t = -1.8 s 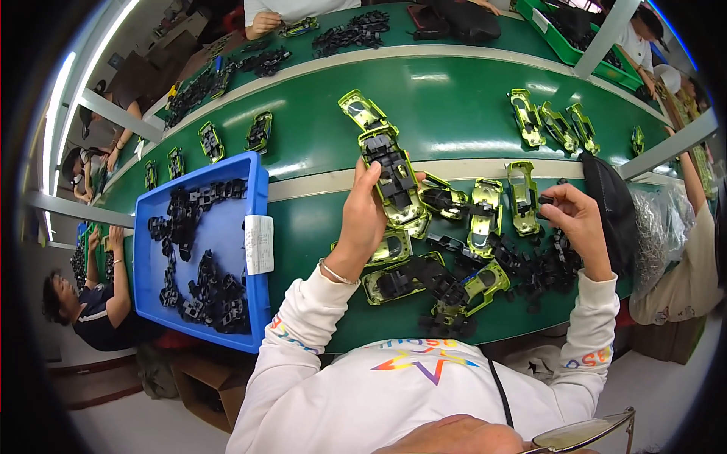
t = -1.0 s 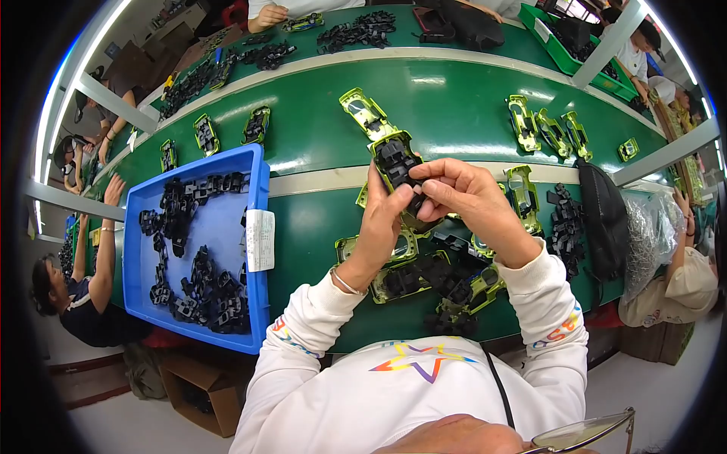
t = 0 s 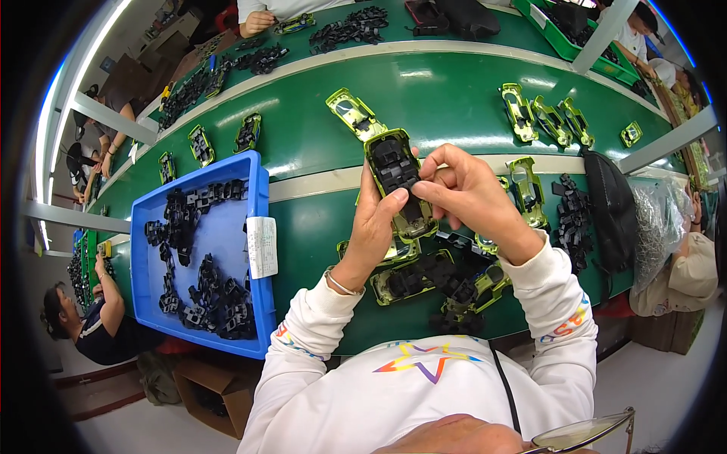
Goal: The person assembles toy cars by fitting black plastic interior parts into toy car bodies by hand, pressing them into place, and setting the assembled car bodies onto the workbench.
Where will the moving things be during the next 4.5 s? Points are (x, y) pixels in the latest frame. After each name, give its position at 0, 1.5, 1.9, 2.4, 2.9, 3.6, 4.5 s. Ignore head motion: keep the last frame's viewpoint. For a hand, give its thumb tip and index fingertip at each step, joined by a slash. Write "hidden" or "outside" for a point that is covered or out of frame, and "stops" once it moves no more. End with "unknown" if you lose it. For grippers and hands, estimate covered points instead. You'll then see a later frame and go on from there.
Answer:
lime green toy car body: (399, 182) (267, 125) stops
lime green toy car body: (354, 116) (341, 114) (335, 126) (367, 157) (378, 167) stops
black plastic car interior: hidden (448, 196) (464, 160) (402, 172) (386, 163) (386, 167) (382, 162)
left hand: (402, 191)/(393, 146) (341, 114)/(317, 115) (321, 116)/(327, 116) (345, 151)/(356, 127) (351, 172)/(382, 146) (347, 179)/(383, 151) (354, 175)/(371, 143)
right hand: (418, 187)/(425, 178) (488, 223)/(487, 202) (474, 174)/(471, 160) (408, 195)/(408, 151) (396, 191)/(409, 137) (392, 202)/(407, 144) (397, 187)/(400, 142)

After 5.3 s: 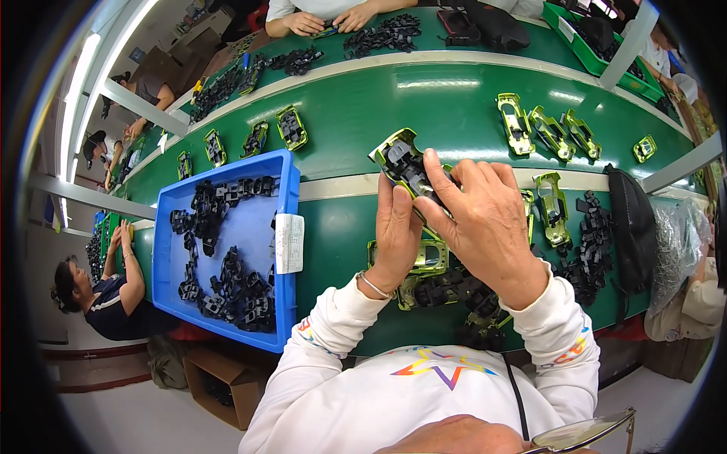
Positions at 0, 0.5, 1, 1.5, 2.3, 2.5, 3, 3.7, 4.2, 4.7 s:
lime green toy car body: (411, 175) (418, 179) (407, 178) (414, 189) (436, 194) (440, 193) (441, 195) (431, 189) (306, 123) (313, 122)
lime green toy car body: (515, 124) (515, 124) (515, 124) (515, 124) (515, 124) (515, 124) (515, 124) (515, 124) (515, 124) (488, 123)
black plastic car interior: (411, 170) (418, 179) (406, 172) (413, 184) (435, 187) (438, 185) (437, 183) (431, 181) (307, 120) (312, 120)
small black plastic piece: hidden hidden hidden (582, 229) (551, 207) (458, 213) (447, 199) hidden hidden hidden
left hand: (391, 189)/(402, 158) (420, 194)/(418, 167) (399, 168)/(405, 148) (408, 177)/(408, 154) (417, 179)/(434, 160) (418, 180)/(434, 159) (448, 211)/(428, 155) (423, 186)/(427, 156) (308, 121)/(297, 112) (470, 114)/(448, 119)
right hand: (427, 204)/(432, 155) (436, 222)/(444, 176) (590, 226)/(590, 216) (585, 237)/(585, 225) (555, 215)/(550, 204) (472, 216)/(459, 200) (456, 200)/(460, 192) (463, 192)/(465, 186) (583, 235)/(579, 231) (559, 269)/(562, 260)

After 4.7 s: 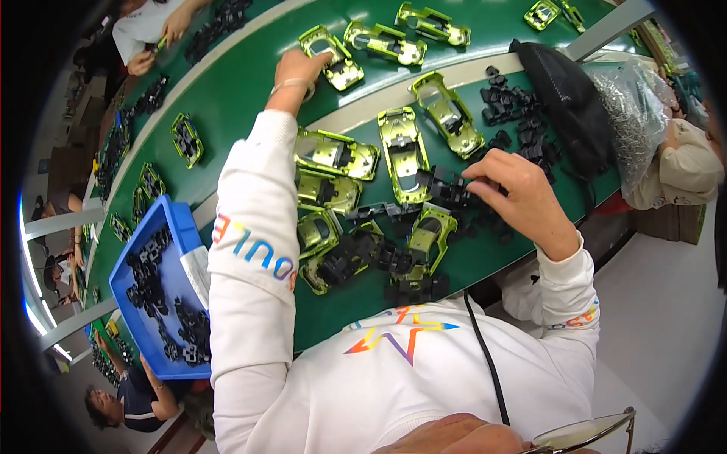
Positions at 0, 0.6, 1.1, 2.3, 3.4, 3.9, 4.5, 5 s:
lime green toy car body: (331, 58) (250, 115) (307, 167) (323, 191) (283, 180) (281, 182) (286, 182) (278, 174)
black plastic car interior: (448, 187) (450, 180) hidden (367, 133) (288, 171) (288, 176) (290, 176) (275, 165)
left hand: (328, 54)/(310, 70) (233, 98)/(250, 84) (280, 146)/(298, 133) (318, 169)/(319, 143) (238, 174)/(280, 145) (249, 188)/(288, 152) (299, 188)/(296, 150) (284, 172)/(266, 130)
right hand: (480, 184)/(481, 172) (467, 192)/(453, 156) (420, 157)/(408, 147) (369, 142)/(361, 143) (311, 204)/(288, 150) (307, 215)/(292, 161) (322, 214)/(303, 168) (430, 157)/(426, 131)

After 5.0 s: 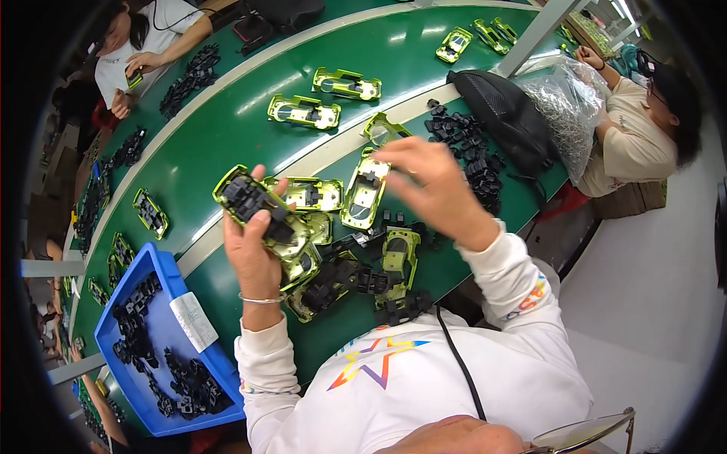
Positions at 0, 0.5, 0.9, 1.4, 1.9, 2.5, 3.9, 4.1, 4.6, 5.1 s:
lime green toy car body: (261, 212) (275, 209) (279, 212) (273, 224) (291, 218) (186, 174) (157, 196) stops
lime green toy car body: (303, 112) (303, 112) (303, 112) (303, 112) (303, 112) (303, 112) (240, 171) (262, 192) (275, 194) (274, 184)
black plastic car interior: (257, 207) (271, 204) (276, 205) (267, 214) (286, 207) (185, 172) (156, 194) stops
black plastic car interior: (361, 239) (361, 239) (361, 239) (361, 239) (361, 239) (361, 239) (374, 230) (351, 223) (282, 199) (281, 179)
small black plastic piece: hidden hidden (370, 159) (280, 213) (291, 199) hidden hidden hidden hidden hidden
left hand: (267, 210)/(246, 175) (277, 209)/(262, 172) (261, 197)/(273, 168) (279, 215)/(276, 176) (298, 221)/(275, 173) (176, 174)/(166, 167) (238, 172)/(247, 149) (256, 197)/(262, 172) (266, 197)/(271, 174) (279, 196)/(266, 172)
right hand: (390, 183)/(383, 161) (448, 148)/(435, 135) (390, 171)/(378, 152) (301, 217)/(279, 204) (306, 203)/(291, 190) (440, 195)/(435, 187) (397, 224)/(376, 209) (381, 223)/(371, 220) (322, 212)/(307, 205) (299, 217)/(300, 190)

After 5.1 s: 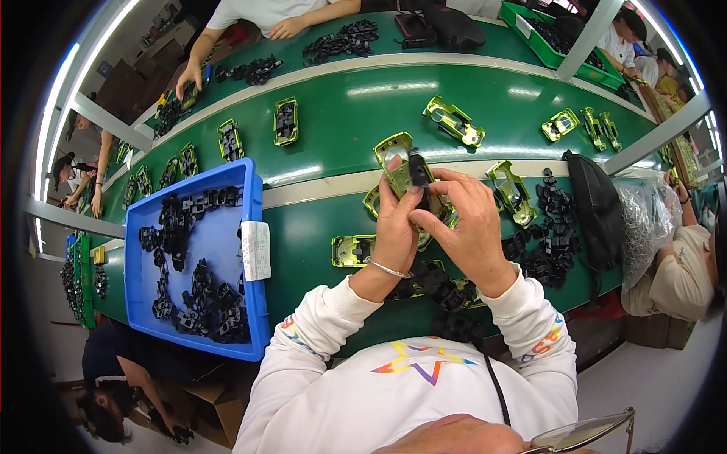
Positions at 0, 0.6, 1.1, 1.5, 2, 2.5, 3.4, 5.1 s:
lime green toy car body: (403, 173) (403, 179) (401, 178) (406, 178) (410, 182) (396, 175) (390, 181) (394, 188)
black plastic car interior: (418, 173) (411, 185) (405, 176) (409, 177) (408, 176) (395, 172) (388, 174) (392, 182)
small black plastic piece: hidden hidden hidden hidden hidden hidden (553, 169) (434, 176)
left hand: (409, 185)/(402, 159) (379, 186)/(402, 170) (376, 186)/(409, 172) (379, 185)/(409, 170) (397, 187)/(415, 178) (397, 183)/(402, 169) (379, 171)/(396, 162) (387, 181)/(395, 168)
right hand: (421, 212)/(433, 190) (414, 214)/(431, 185) (410, 215)/(423, 183) (415, 212)/(426, 173) (421, 217)/(429, 181) (427, 228)/(424, 193) (558, 178)/(556, 168) (436, 184)/(430, 176)

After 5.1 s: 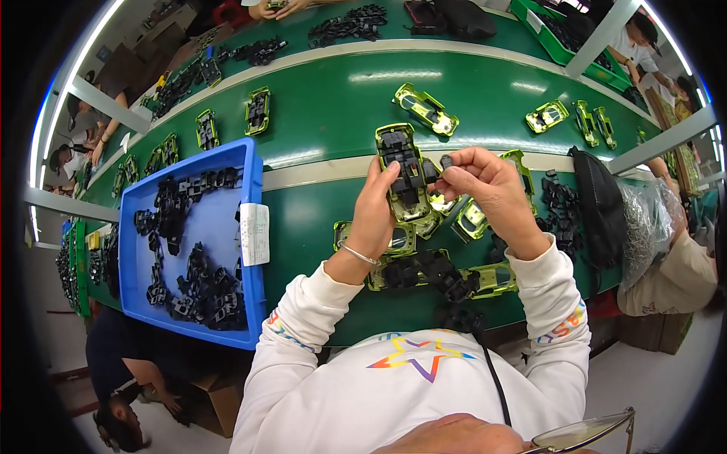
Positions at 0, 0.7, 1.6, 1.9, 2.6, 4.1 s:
lime green toy car body: (403, 173) (414, 174) (314, 113) (290, 105) (279, 115) (279, 115)
lime green toy car body: (426, 110) (426, 110) (426, 110) (426, 110) (403, 93) (410, 176)
black plastic car interior: (402, 166) (412, 160) (313, 108) (291, 102) (278, 112) (278, 112)
black plastic car interior: (508, 241) (508, 241) (508, 241) (508, 241) (520, 248) (415, 167)
small black plastic piece: (446, 162) (420, 180) hidden hidden hidden hidden
left hand: (397, 165)/(405, 152) (417, 181)/(407, 146) (311, 110)/(314, 109) (292, 100)/(277, 95) (366, 90)/(376, 98) (395, 172)/(411, 143)
right hand: (448, 171)/(442, 162) (432, 182)/(437, 176) (505, 191)/(498, 179) (532, 240)/(532, 230) (523, 248)/(533, 229) (422, 203)/(432, 151)

